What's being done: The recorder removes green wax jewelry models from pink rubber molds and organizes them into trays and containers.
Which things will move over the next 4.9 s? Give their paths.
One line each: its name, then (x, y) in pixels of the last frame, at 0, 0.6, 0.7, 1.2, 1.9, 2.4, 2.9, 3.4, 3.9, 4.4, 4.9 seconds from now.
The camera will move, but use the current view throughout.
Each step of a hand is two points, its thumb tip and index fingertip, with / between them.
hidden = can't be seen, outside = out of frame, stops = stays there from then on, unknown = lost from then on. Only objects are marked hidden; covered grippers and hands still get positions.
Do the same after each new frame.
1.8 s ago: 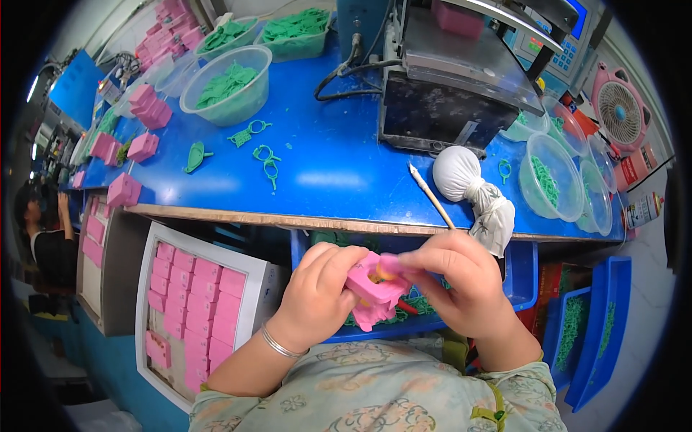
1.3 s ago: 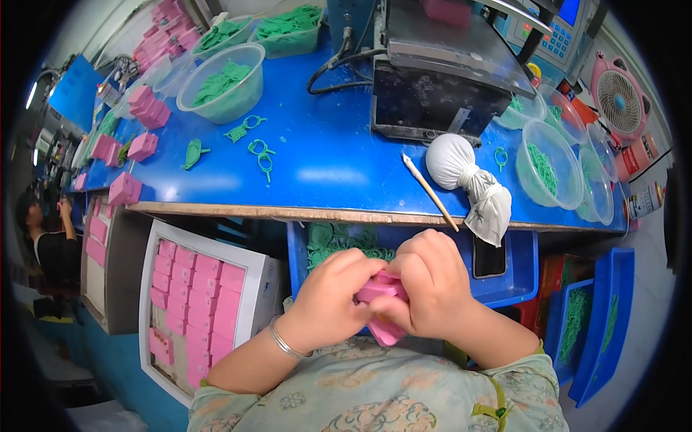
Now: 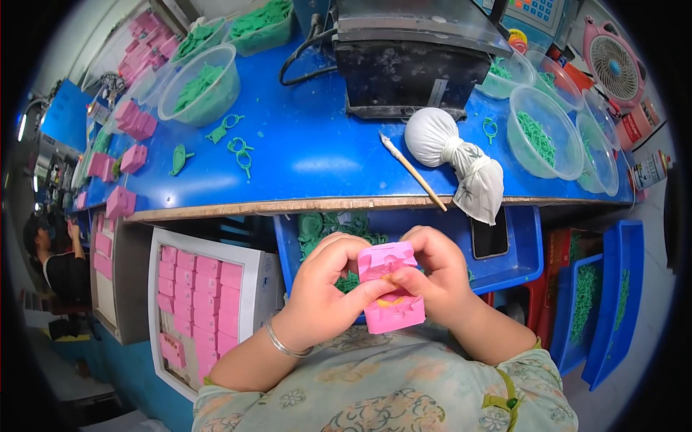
pink rubber mold: (390, 287) (373, 299) (373, 299) (389, 295) (368, 258) (369, 266) (370, 281) (386, 283) (279, 259) (244, 259) (325, 156)
pink rubber mold: outside outside outside outside outside outside outside outside outside outside (333, 145)
clear plastic plate: (418, 24) (418, 24) (418, 24) (418, 24) (418, 24) (418, 24) (418, 24) (418, 24) (418, 24) (427, 85) (367, 282)
pink mold insert with yellow tip: hidden (375, 287) (373, 288) (387, 283) (367, 264) hidden hidden hidden hidden hidden hidden
left hand: (388, 285)/(376, 257) (383, 270)/(378, 256) (382, 267)/(378, 256) (377, 280)/(382, 254) (356, 261)/(370, 219) (385, 290)/(376, 234) (376, 321)/(381, 250) (378, 323)/(374, 238) (256, 277)/(310, 216) (294, 311)/(237, 195) (355, 206)/(316, 112)
right hand: (386, 275)/(393, 255) (368, 310)/(366, 286) (370, 310)/(369, 288) (381, 308)/(371, 282) (407, 272)/(413, 249) (387, 279)/(398, 253) (382, 301)/(382, 255) (407, 221)/(352, 238) (488, 77)/(422, 87) (509, 163)/(442, 150) (417, 316)/(377, 286)

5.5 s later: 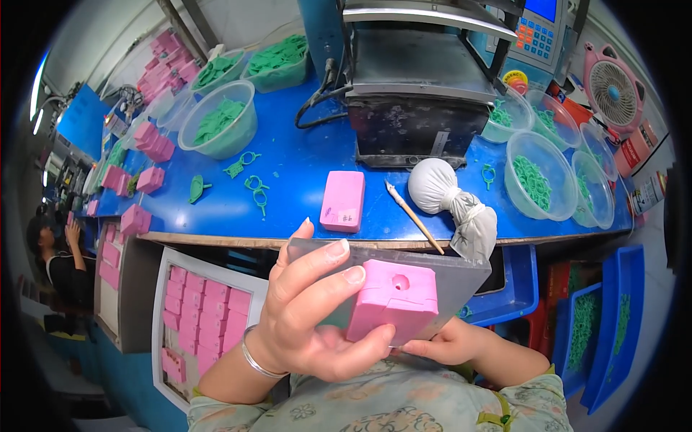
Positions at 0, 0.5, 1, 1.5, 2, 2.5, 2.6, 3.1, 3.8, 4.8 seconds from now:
pink rubber mold: (394, 301) (412, 190) (430, 45) (421, 35) hidden hidden hidden hidden hidden hidden
pink rubber mold: (343, 201) (343, 201) (351, 199) (351, 201) (351, 201) (351, 201) (350, 203) (252, 283) (193, 356) (194, 347)
clear plastic plate: (389, 289) (405, 277) (437, 104) (423, 73) (424, 84) (423, 82) (420, 74) stops
left hand: (380, 325)/(400, 334) (328, 231)/(296, 193) (362, 232)/(349, 182) (363, 234)/(347, 183) (358, 235)/(358, 180) (359, 235)/(357, 178) (361, 236)/(356, 174) (275, 298)/(233, 265) (197, 363)/(185, 354) (189, 345)/(184, 333)
right hand: (405, 347)/(384, 340) (475, 338)/(422, 284) (514, 116)/(454, 102) (479, 92)/(448, 122) (475, 91)/(448, 118) (465, 86)/(443, 116) (461, 82)/(441, 112) (484, 71)/(471, 98) (505, 76)/(497, 89) (511, 94)/(498, 99)

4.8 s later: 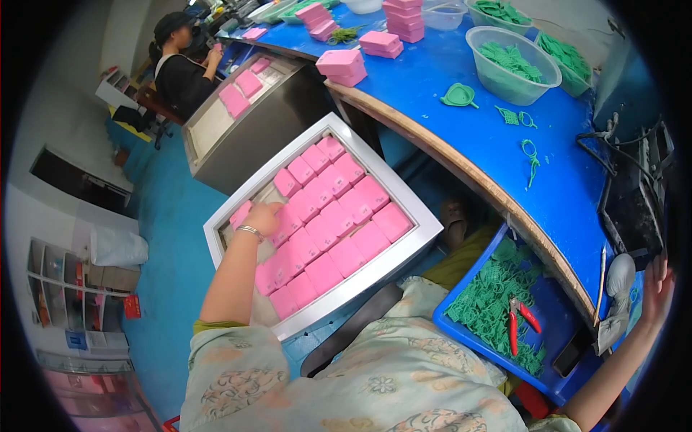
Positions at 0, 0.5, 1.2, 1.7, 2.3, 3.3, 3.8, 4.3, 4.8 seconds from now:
pink rubber mold: (331, 148) (331, 147) (372, 168) (510, 396) (560, 338) (563, 314) (562, 306) (546, 323) (551, 322)
green wax ring model: hidden hidden hidden hidden hidden hidden (525, 284) (519, 321) (530, 324)
left hand: (280, 216)/(282, 201) (335, 157)/(321, 141) (355, 176)/(362, 158) (477, 400)/(525, 371) (532, 345)/(529, 320) (514, 327)/(540, 302) (539, 291)/(548, 265) (520, 261)/(534, 300) (524, 265)/(540, 298)

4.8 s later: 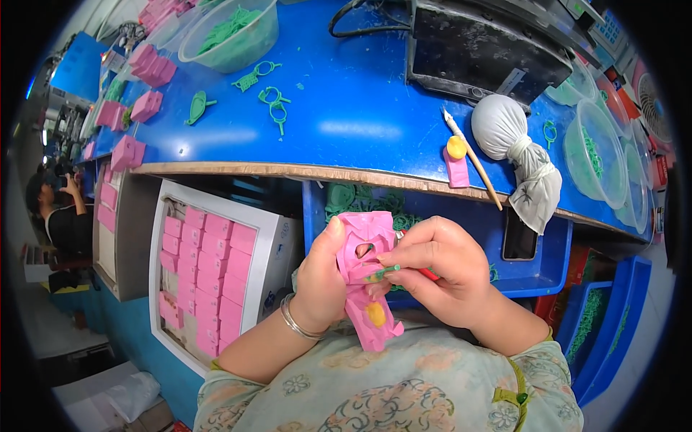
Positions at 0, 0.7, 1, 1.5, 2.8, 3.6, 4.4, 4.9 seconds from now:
pink rubber mold: (368, 278) (363, 267) (383, 262) (377, 265) (343, 233) (364, 249) (385, 261) (385, 258)
pink mold insert with yellow tip: (456, 161) (456, 161) (456, 161) (456, 161) (456, 161) (456, 161) (432, 154) (395, 246)
green wax ring model: (381, 273) (370, 260) (397, 272) (381, 259) (439, 225) hidden hidden hidden
left hand: (330, 215)/(386, 232) (326, 206)/(388, 245) (396, 269)/(384, 214) (369, 228)/(382, 202) (338, 247)/(323, 167) (368, 254)/(366, 209) (376, 261)/(381, 223) (369, 258)/(373, 220)
right hand: (396, 276)/(389, 256) (404, 252)/(405, 241) (392, 266)/(400, 258) (403, 269)/(407, 235) (443, 251)/(429, 234) (453, 233)/(462, 201) (432, 178)/(445, 151) (419, 257)/(429, 242)

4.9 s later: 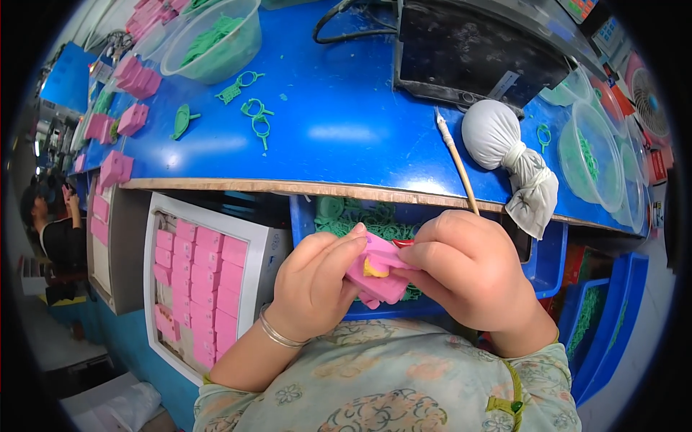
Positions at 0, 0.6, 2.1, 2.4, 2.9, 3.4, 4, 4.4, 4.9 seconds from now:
pink rubber mold: (375, 272) (390, 308) (393, 302) (395, 299) (405, 301) (393, 300) stops
pink mold insert with yellow tip: (384, 264) hidden (392, 286) (394, 281) (401, 290) (392, 282) (385, 290) stops
left hand: (360, 271)/(362, 236) (380, 302)/(388, 269) (384, 283)/(379, 264) (377, 267)/(381, 259) (364, 260)/(380, 253) (397, 290)/(391, 261) (385, 271)/(389, 255) (389, 285)/(385, 261) (386, 299)/(388, 267)
right hand: (410, 273)/(419, 258) (387, 298)/(405, 274) (380, 310)/(370, 289) (383, 307)/(376, 286) (394, 318)/(379, 301) (384, 309)/(383, 294) (378, 313)/(384, 299) (378, 312)/(375, 302) (381, 310)/(386, 298)

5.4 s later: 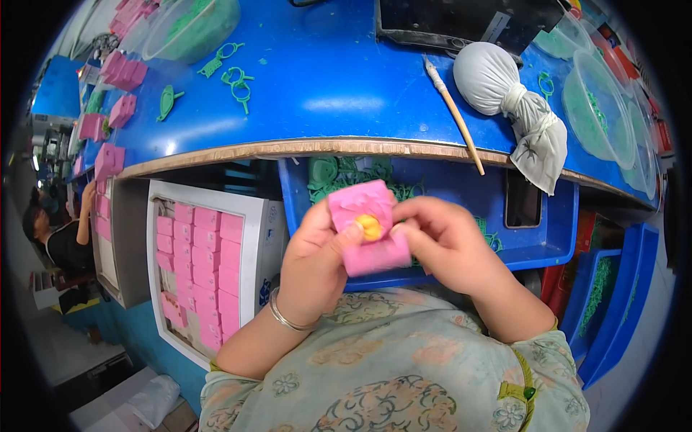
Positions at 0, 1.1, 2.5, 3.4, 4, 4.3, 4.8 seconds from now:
pink rubber mold: (368, 228) (388, 264) (427, 214) (322, 110) (348, 68) (425, 170) (433, 213)
clear plastic plate: hidden hidden outside outside (394, 242) (410, 187) (420, 199)
left hand: (363, 228)/(367, 187) (380, 302)/(394, 228) (448, 241)/(424, 151) (345, 150)/(298, 69) (371, 121)/(326, 21) (418, 230)/(434, 130) (433, 268)/(450, 240)
right hand: (391, 242)/(388, 228) (389, 294)/(391, 245) (443, 225)/(442, 166) (613, 108)/(536, 84) (464, 310)/(402, 250) (445, 296)/(403, 234) (439, 284)/(414, 273)

